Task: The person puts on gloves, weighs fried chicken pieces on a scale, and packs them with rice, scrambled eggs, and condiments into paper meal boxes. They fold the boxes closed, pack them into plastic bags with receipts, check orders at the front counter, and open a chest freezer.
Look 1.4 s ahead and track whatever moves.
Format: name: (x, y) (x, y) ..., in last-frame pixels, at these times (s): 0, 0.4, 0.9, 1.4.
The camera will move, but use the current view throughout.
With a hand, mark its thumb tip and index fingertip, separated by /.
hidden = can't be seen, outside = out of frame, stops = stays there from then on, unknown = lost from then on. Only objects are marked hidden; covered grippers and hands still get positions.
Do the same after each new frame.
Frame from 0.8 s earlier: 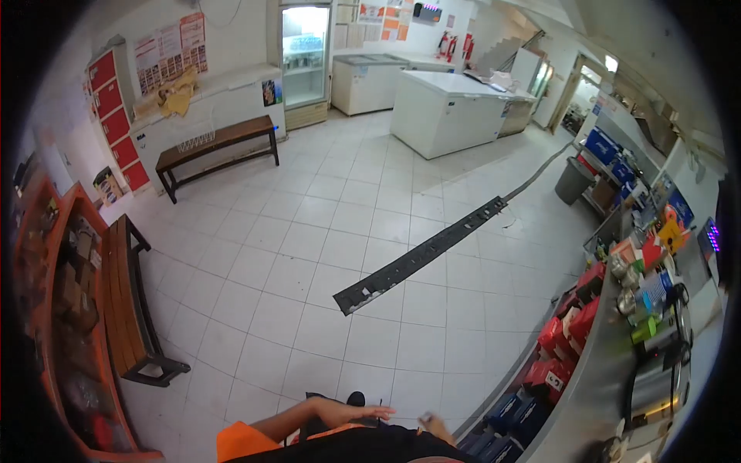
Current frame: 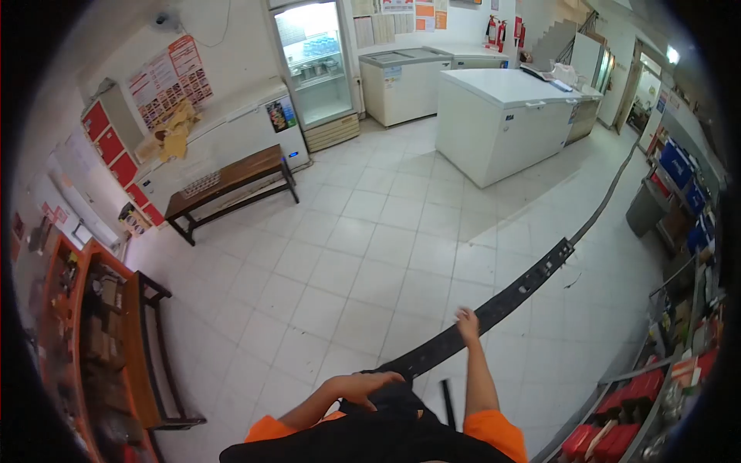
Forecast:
left hand: (379, 408)/(403, 382) (469, 243)/(472, 243) (514, 163)/(510, 168) (515, 120)/(512, 122)
right hand: (458, 312)/(459, 307) (474, 299)/(476, 304) (536, 243)/(533, 246) (521, 117)/(520, 118)

